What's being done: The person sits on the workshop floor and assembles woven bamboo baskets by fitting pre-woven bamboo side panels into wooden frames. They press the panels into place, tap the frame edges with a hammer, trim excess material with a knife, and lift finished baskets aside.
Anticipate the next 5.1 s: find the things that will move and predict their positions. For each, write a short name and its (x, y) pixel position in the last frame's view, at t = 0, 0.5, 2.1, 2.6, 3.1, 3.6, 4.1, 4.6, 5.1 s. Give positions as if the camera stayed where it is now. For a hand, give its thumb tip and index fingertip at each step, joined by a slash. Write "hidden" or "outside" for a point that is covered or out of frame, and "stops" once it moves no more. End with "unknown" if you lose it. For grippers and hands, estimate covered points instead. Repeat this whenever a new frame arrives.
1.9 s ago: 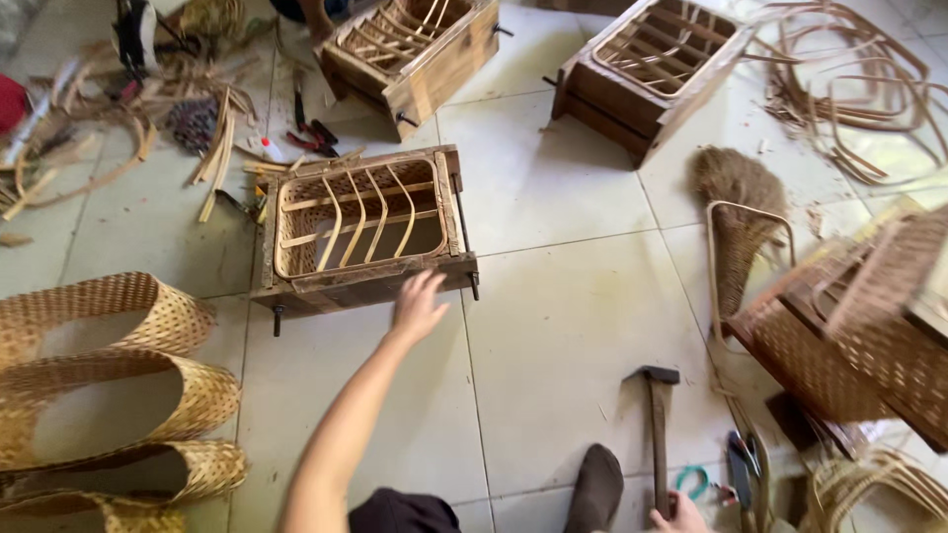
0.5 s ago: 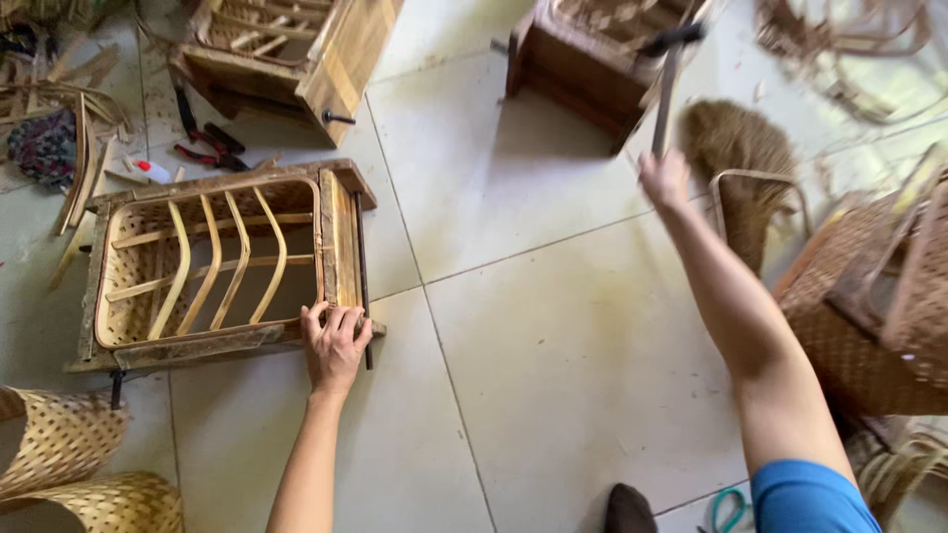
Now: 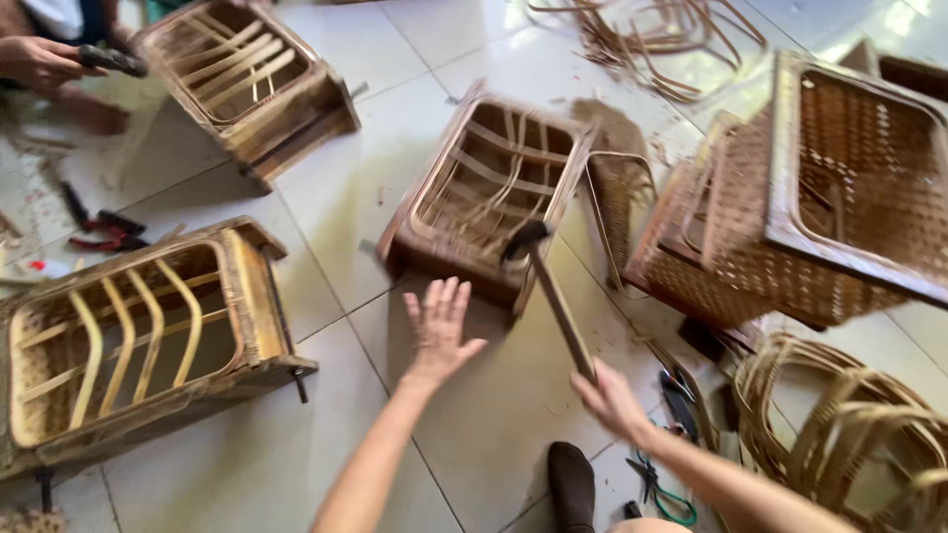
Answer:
hammer with wooden handle: (555, 296) (590, 383) (668, 345) stops
dark wooden basket mold: (492, 195) (491, 251) (500, 245) stops
woven basket with wooden rim frame: (852, 185) (852, 185) outside outside (932, 142) stops
woven basket with wooden rim frame and struts: (696, 237) (696, 237) (696, 237) (696, 237) (696, 237) (719, 231) (749, 200) outside outside
left hand: (478, 344)/(456, 287) (488, 354)/(500, 307) (494, 337)/(496, 303) unknown
right hand: (572, 377)/(581, 383) (594, 477)/(590, 486) outside outside (808, 289)/(807, 288) (786, 329)/(777, 313) (853, 325)/(835, 303) outside outside

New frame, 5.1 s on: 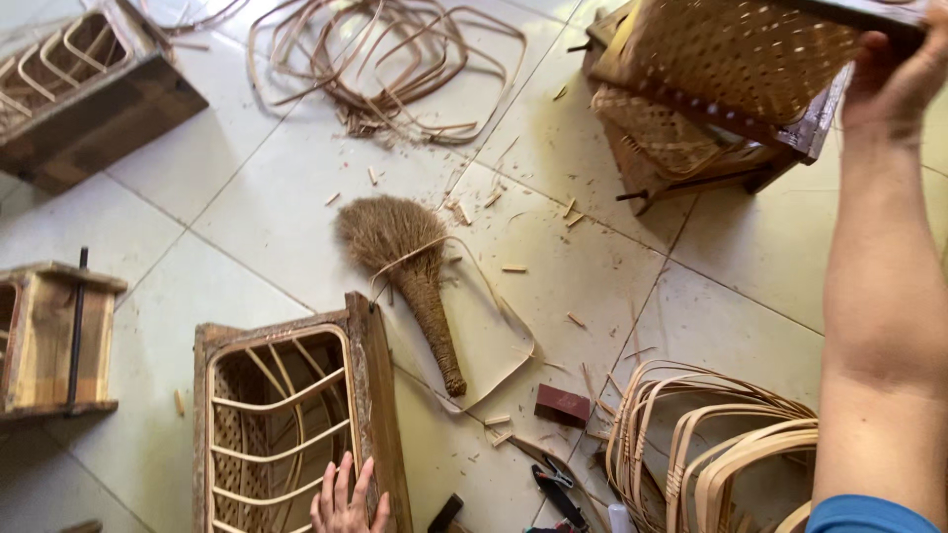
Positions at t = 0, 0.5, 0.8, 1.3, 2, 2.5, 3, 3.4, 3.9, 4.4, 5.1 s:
hammer with wooden handle: (449, 517) (449, 517) (449, 517) (449, 517) (449, 517) (449, 517) (449, 517) (449, 517) (449, 517) (449, 517) outside
dark wooden basket mold: (289, 429) (289, 429) (289, 429) (289, 429) (289, 429) (289, 429) (289, 429) (289, 429) (289, 429) (281, 466) (277, 476)
woven basket with wooden rim frame and struts: (748, 52) (706, 79) (677, 98) stops
straw hand broom: (407, 274) (407, 274) (407, 274) (387, 254) (411, 253) (409, 247) (509, 440) (514, 234) (483, 230) (541, 198) (488, 272)
thin bamboo rim loop: (452, 323) (452, 323) (452, 323) (452, 323) (443, 315) (509, 199) stops
left hand: (384, 493)/(369, 459) (389, 500)/(371, 464) (395, 495)/(376, 457) (401, 486)/(380, 449) (398, 483)/(379, 447) (399, 489)/(380, 450) (404, 482)/(382, 436) (399, 491)/(379, 444) (393, 518)/(379, 473) (398, 510)/(381, 474) (412, 516)/(383, 475)

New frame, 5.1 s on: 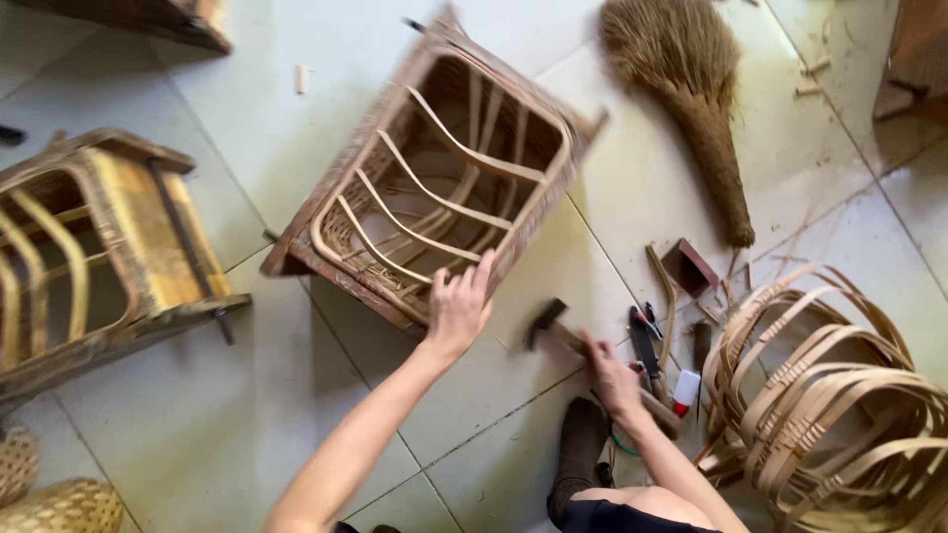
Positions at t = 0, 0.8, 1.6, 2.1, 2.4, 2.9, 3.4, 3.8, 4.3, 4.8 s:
hammer with wooden handle: (590, 351) hidden (651, 378) hidden hidden hidden hidden hidden hidden hidden
dark wooden basket mold: (437, 178) (381, 275) (431, 354) (427, 382) (442, 418) (455, 426) stops
bunch of curved bamboo struts: (422, 207) (422, 207) (422, 207) (422, 207) (422, 207) (467, 320) (491, 291) (492, 296) (484, 268) (471, 226)
left hand: (490, 299)/(486, 249) (496, 327)/(457, 303) (491, 382)/(492, 352) (496, 386)/(509, 361) (522, 425)/(527, 407) (539, 449)/(538, 423) (462, 417)/(450, 417) (411, 383)/(367, 374) (407, 384)/(372, 377) (411, 383)/(376, 377)
right hand: (590, 356)/(581, 315) (511, 231)/(520, 158) (553, 423)/(549, 403) outside (503, 492)/(479, 467) (392, 465)/(410, 429) (398, 388)/(402, 360) (380, 397)/(400, 376) (395, 364)/(404, 341) (374, 320)/(375, 306)

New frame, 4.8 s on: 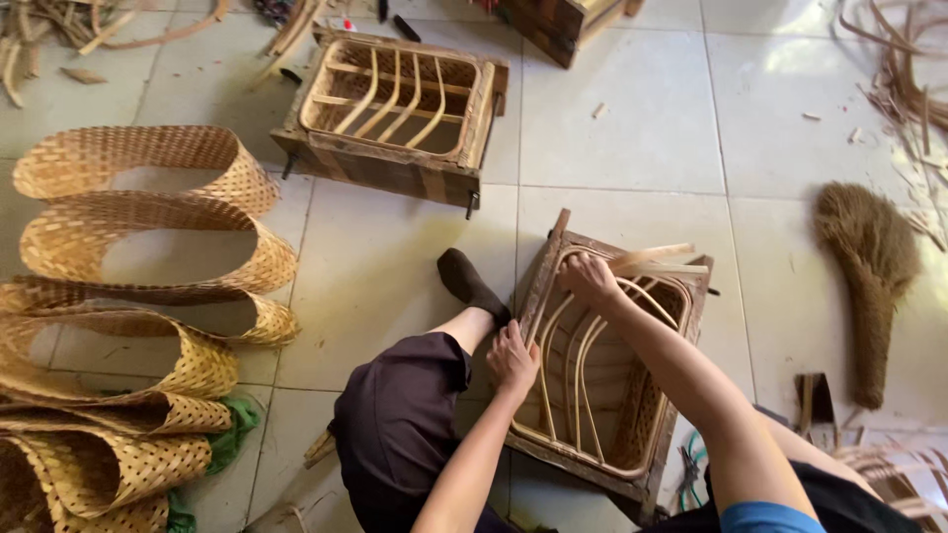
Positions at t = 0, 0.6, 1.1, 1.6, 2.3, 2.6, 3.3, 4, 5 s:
bunch of curved bamboo struts: (640, 266) (634, 271) (638, 361) (640, 343) (619, 329) (600, 313) (577, 341) (592, 346) (595, 355)
right hand: (556, 271)/(564, 262) (558, 276)/(572, 271) (617, 296)/(609, 306) (641, 278)/(628, 288) (608, 284)/(601, 290) (585, 269)/(578, 272) (569, 280)/(564, 293) (578, 289)/(578, 303) (579, 300)/(577, 314)

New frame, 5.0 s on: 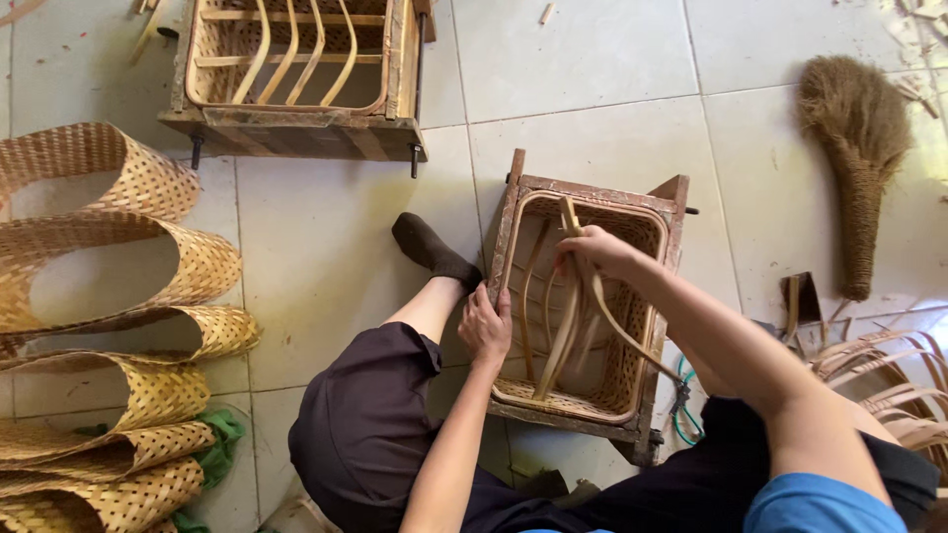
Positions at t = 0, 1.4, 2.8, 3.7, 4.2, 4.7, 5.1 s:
bunch of curved bamboo struts: (575, 299) (571, 279) outside (479, 71) stops
pair of long bamboo strips: (536, 303) (536, 303) (536, 303) (531, 310) (543, 314) (530, 302) (611, 239)
left hand: (505, 284)/(481, 275) (575, 300)/(585, 292) (514, 263)/(487, 228) (506, 291)/(469, 264) (498, 293)/(470, 268) (501, 289)/(470, 265) (503, 283)/(470, 263)
right hand: (550, 244)/(550, 258) (528, 233)/(522, 234) (549, 65)/(564, 29) (523, 271)/(529, 283) (536, 286)/(535, 296) (511, 315)/(513, 318) (616, 270)/(594, 276)

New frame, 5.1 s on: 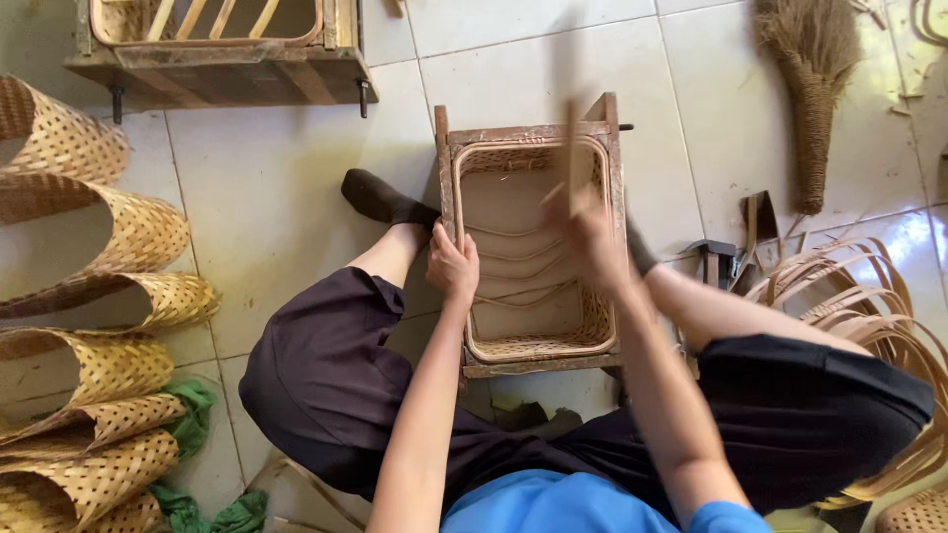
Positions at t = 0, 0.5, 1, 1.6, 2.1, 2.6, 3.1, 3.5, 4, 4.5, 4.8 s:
pair of long bamboo strips: (572, 163) (658, 232) stops
bunch of short bamboo strips: (521, 266) (521, 266) (519, 267) (526, 273) (519, 274) (526, 248) (523, 269) (533, 228) (522, 230) (527, 224) (546, 239)
left hand: (469, 226)/(433, 208) (466, 234)/(433, 212) (465, 235)/(432, 215) (463, 237)/(430, 217) (464, 237)/(429, 215) (465, 235)/(430, 214) (465, 237)/(429, 217) (464, 237)/(429, 217) (462, 244)/(431, 218) (460, 237)/(427, 211) (462, 236)/(434, 203)
right hand: (578, 196)/(557, 205) (561, 247)/(551, 237) (507, 311)/(502, 303) (505, 279)/(497, 267) (504, 279)/(499, 271) (505, 265)/(490, 249) (504, 279)/(486, 280) (502, 232)/(502, 222) (502, 237)/(495, 225) (492, 232)/(478, 219) (519, 262)/(505, 253)

